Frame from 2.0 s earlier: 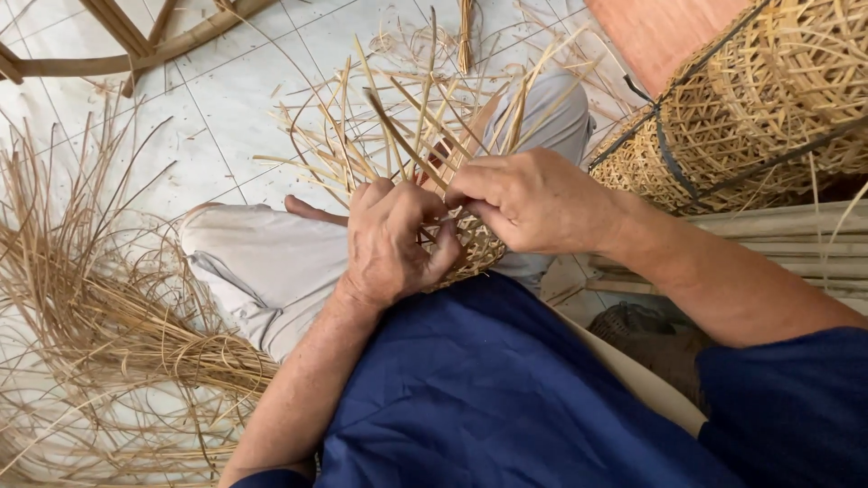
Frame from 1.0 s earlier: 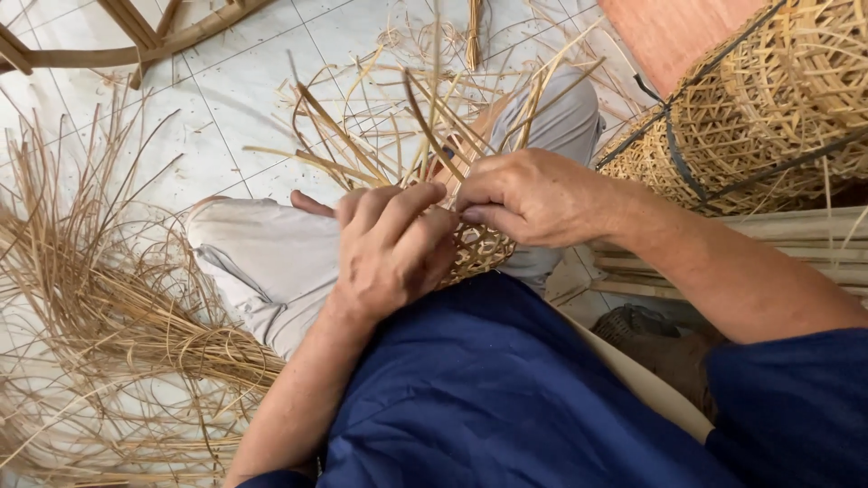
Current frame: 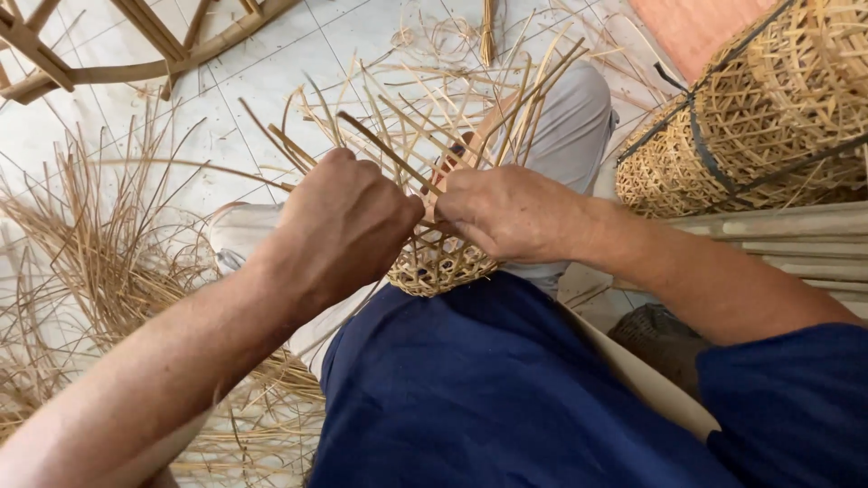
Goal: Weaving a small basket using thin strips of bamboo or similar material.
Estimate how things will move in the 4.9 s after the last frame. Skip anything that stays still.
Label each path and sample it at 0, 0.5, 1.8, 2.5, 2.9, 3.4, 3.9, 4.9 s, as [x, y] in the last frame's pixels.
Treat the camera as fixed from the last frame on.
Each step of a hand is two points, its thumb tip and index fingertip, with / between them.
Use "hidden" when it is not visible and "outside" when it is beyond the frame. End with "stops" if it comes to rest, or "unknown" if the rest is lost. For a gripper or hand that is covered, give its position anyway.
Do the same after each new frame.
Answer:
small partly woven bamboo basket: [441, 247] [443, 247] [441, 244] [441, 243] [442, 243] [456, 244] [463, 245] [463, 246]
left hand: [390, 207]/[364, 230] [431, 207]/[391, 223] [376, 144]/[373, 137] [397, 338]/[393, 323] [374, 189]/[367, 183] [470, 266]/[452, 204] [470, 266]/[443, 213] [448, 240]/[438, 232]
right hand: [454, 220]/[465, 225] [449, 226]/[463, 222] [460, 226]/[459, 222] [469, 222]/[478, 231] [473, 239]/[462, 229] [465, 260]/[481, 227] [479, 225]/[475, 222] [462, 235]/[474, 225]

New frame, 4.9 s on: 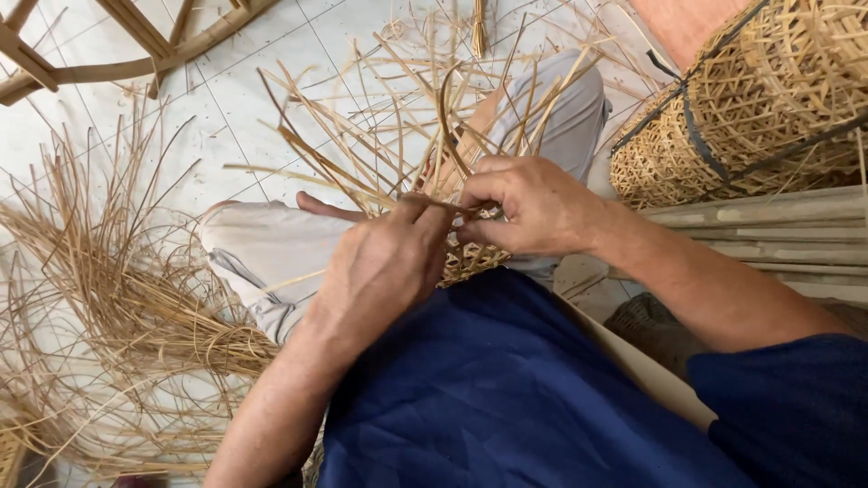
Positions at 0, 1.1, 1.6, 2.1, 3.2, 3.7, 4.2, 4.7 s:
left hand: [443, 236]/[433, 228] [454, 226]/[456, 216] [447, 217]/[445, 214] [448, 223]/[446, 219] [431, 224]/[440, 204] [442, 243]/[441, 218] [443, 246]/[433, 227] [455, 243]/[442, 229]
right hand: [457, 230]/[469, 220] [455, 211]/[447, 181] [442, 206]/[455, 204] [446, 193]/[452, 210] [638, 103]/[678, 24] [452, 223]/[429, 201] [469, 201]/[446, 212] [475, 191]/[467, 214]

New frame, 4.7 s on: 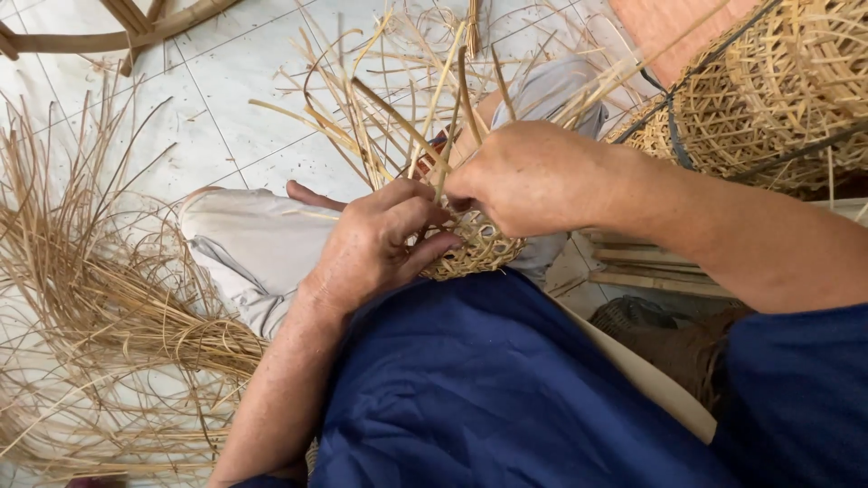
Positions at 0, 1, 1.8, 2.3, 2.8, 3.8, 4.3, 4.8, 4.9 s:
small partly woven bamboo basket: [464, 236] [452, 230] [446, 237] [442, 242] [443, 239] [439, 236] [443, 237] [458, 237] [456, 236]
left hand: [461, 236]/[449, 221] [409, 283]/[403, 267] [440, 180]/[468, 187] [397, 193]/[384, 207] [410, 207]/[412, 201] [348, 312]/[359, 296] [265, 276]/[283, 269] [425, 249]/[449, 239] [431, 257]/[452, 223]
right hand: [483, 185]/[472, 208] [456, 206]/[463, 222] [448, 217]/[455, 231] [451, 227]/[436, 220] [446, 224]/[440, 223] [450, 225]/[454, 230] [474, 214]/[448, 230] [454, 218]/[443, 236] [458, 225]/[456, 228]

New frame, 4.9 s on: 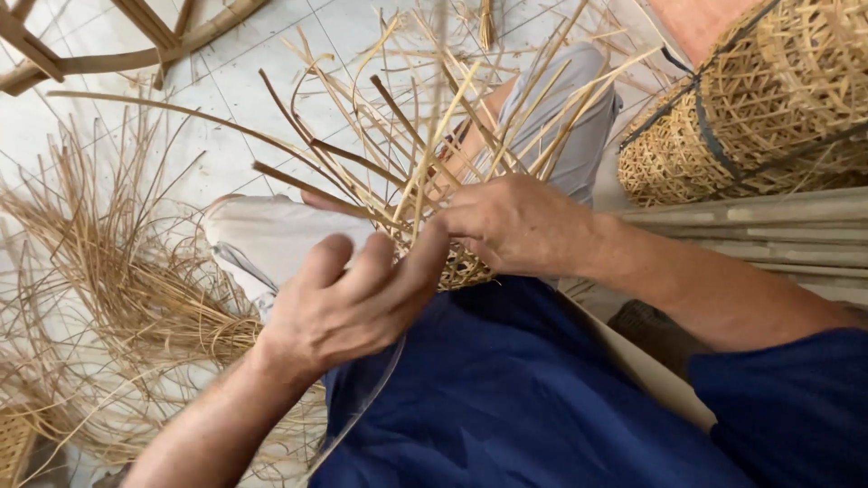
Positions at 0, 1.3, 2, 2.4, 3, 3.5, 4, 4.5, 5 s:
small partly woven bamboo basket: [450, 244] [447, 244] [458, 245] [474, 242] stops
left hand: [421, 267]/[441, 233] [397, 272]/[391, 259] [419, 172]/[431, 165] [457, 240]/[463, 204] [462, 216]/[464, 216] [451, 248]/[436, 248] [449, 233]/[438, 236] [450, 238]/[439, 246] [455, 227]/[457, 234]
right hand: [457, 231]/[454, 234] [457, 223]/[446, 235] [458, 251]/[461, 242] [483, 243]/[483, 235] [485, 257]/[489, 241] [484, 253]/[479, 244] [478, 246]/[470, 236] [476, 248]/[475, 240] [476, 240]/[479, 229]

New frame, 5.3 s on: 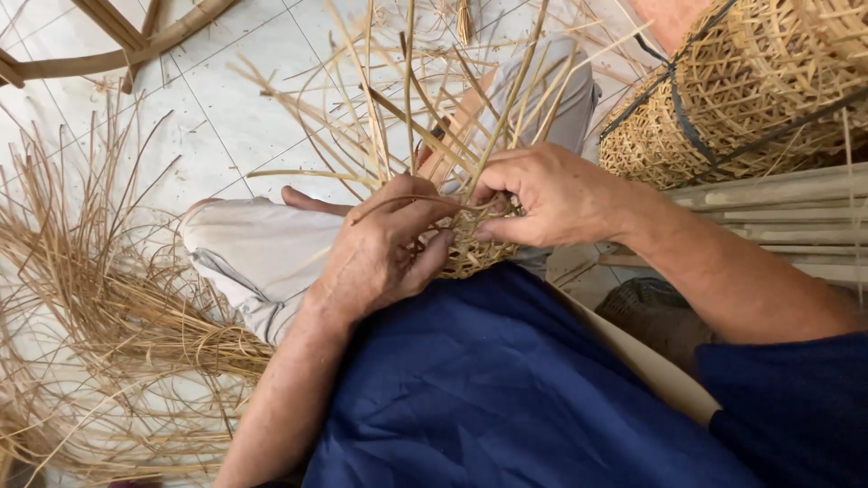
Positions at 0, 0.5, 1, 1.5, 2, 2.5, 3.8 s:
small partly woven bamboo basket: [469, 235] [481, 230] [472, 230] [471, 233] [467, 233] [474, 232] [487, 234]
left hand: [455, 231]/[460, 213] [470, 226]/[478, 205] [472, 235]/[471, 218] [467, 228]/[474, 209] [465, 229]/[468, 208] [462, 228]/[470, 208] [483, 231]/[477, 210]
right hand: [480, 225]/[482, 212] [499, 187]/[473, 178] [479, 180]/[452, 188] [479, 195]/[453, 184] [472, 180]/[446, 188] [463, 187]/[450, 183] [518, 194]/[519, 209]

